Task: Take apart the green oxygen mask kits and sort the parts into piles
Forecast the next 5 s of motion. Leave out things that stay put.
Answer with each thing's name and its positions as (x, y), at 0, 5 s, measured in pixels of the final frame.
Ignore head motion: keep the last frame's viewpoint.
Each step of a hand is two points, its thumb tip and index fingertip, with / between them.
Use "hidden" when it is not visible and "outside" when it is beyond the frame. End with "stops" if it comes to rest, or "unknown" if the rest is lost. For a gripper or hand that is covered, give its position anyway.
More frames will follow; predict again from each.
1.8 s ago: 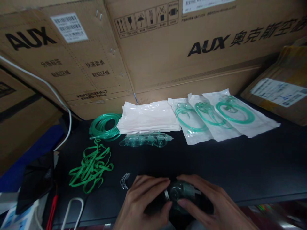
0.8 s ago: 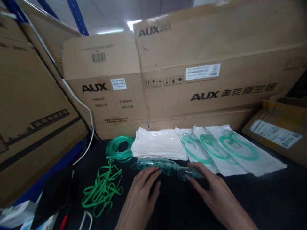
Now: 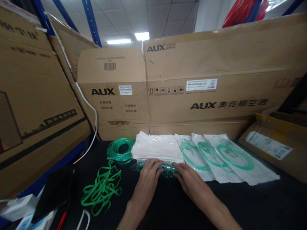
bunch of clear green oxygen masks: (151, 167) (162, 195)
left hand: (161, 170)/(166, 164) (166, 178)/(166, 164)

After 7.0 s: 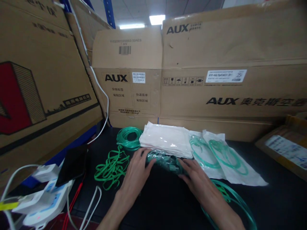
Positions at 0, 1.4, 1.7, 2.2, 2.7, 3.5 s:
clear green oxygen mask: (204, 186) (204, 186) (204, 186) (204, 186) (204, 186) (193, 201)
coiled green oxygen tubing: (229, 204) (229, 204) (229, 204) (229, 204) (222, 206) (209, 208)
left hand: (153, 160)/(153, 151) (131, 195)/(131, 197) (133, 199)/(133, 194) (128, 194)/(130, 193) (158, 207)/(163, 203) (195, 207)/(200, 198)
right hand: (183, 173)/(177, 159) (146, 199)/(139, 202) (142, 208)/(138, 209) (139, 196)/(134, 199) (234, 220)/(218, 201) (207, 207)/(193, 200)

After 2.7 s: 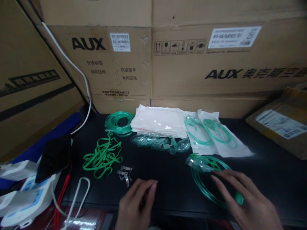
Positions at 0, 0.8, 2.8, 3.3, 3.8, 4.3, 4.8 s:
clear green oxygen mask: (198, 163) (187, 176) (154, 159) stops
coiled green oxygen tubing: (216, 181) (202, 184) hidden hidden (178, 170) (119, 120) (119, 120)
green elastic strap: (211, 164) (211, 164) (211, 164) (211, 164) (211, 164) (211, 164) (157, 169)
left hand: (152, 189)/(157, 184) (189, 183)/(194, 175) unknown
right hand: (226, 191)/(210, 175) (201, 182)/(187, 177) unknown

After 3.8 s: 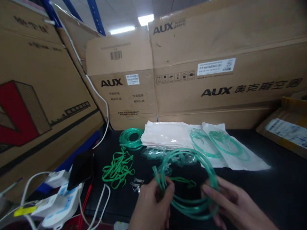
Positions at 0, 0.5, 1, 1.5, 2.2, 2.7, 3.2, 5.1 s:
clear green oxygen mask: (166, 172) (166, 172) (165, 171) (188, 183) (194, 178) (200, 175) (221, 171) (224, 182)
coiled green oxygen tubing: (188, 183) (132, 136) (132, 136) hidden hidden hidden hidden hidden
green elastic strap: (183, 181) (183, 181) (166, 179) (199, 211) (200, 201) (197, 198) (200, 193) (142, 165)
metal nose clip: hidden hidden hidden (181, 180) (192, 173) (197, 170) hidden hidden
left hand: (173, 183)/(174, 190) (127, 141)/(122, 143) (159, 171)/(159, 164) (178, 183)/(179, 175) (190, 192)/(192, 195) (190, 193)/(193, 197) (186, 192)/(189, 192) (142, 150)/(140, 153)

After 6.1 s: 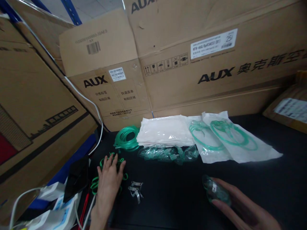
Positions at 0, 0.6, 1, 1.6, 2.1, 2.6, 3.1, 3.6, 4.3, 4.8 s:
clear green oxygen mask: hidden (199, 197) (196, 196) (202, 203) (202, 196) (201, 195) (200, 197) (202, 203) (201, 206) (197, 208)
metal nose clip: hidden (189, 193) (187, 195) (192, 202) (195, 194) (193, 194) (193, 195) (193, 199) (189, 204) (185, 207)
left hand: (121, 162)/(118, 155) (186, 187)/(192, 195) (185, 199)/(186, 199) (191, 201)/(190, 201) (193, 202)/(195, 203) (193, 202)/(196, 210) (193, 203)/(196, 207) (191, 207)/(193, 193) (184, 213)/(193, 192) (182, 214)/(191, 199)

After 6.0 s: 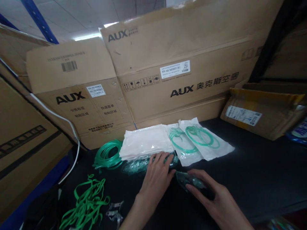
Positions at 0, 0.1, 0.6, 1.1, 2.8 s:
clear green oxygen mask: (189, 181) (188, 179) (176, 166) (174, 160) hidden
bagged oxygen mask kit: (203, 139) (203, 139) (203, 139) (203, 139) (226, 173)
left hand: (172, 170)/(175, 158) (171, 167)/(174, 156) (166, 159)/(170, 154) (165, 162)/(168, 156) (234, 168)/(231, 184)
right hand: (188, 184)/(186, 175) (188, 182)/(185, 173) (178, 169)/(174, 162) (175, 160)/(173, 155) unknown

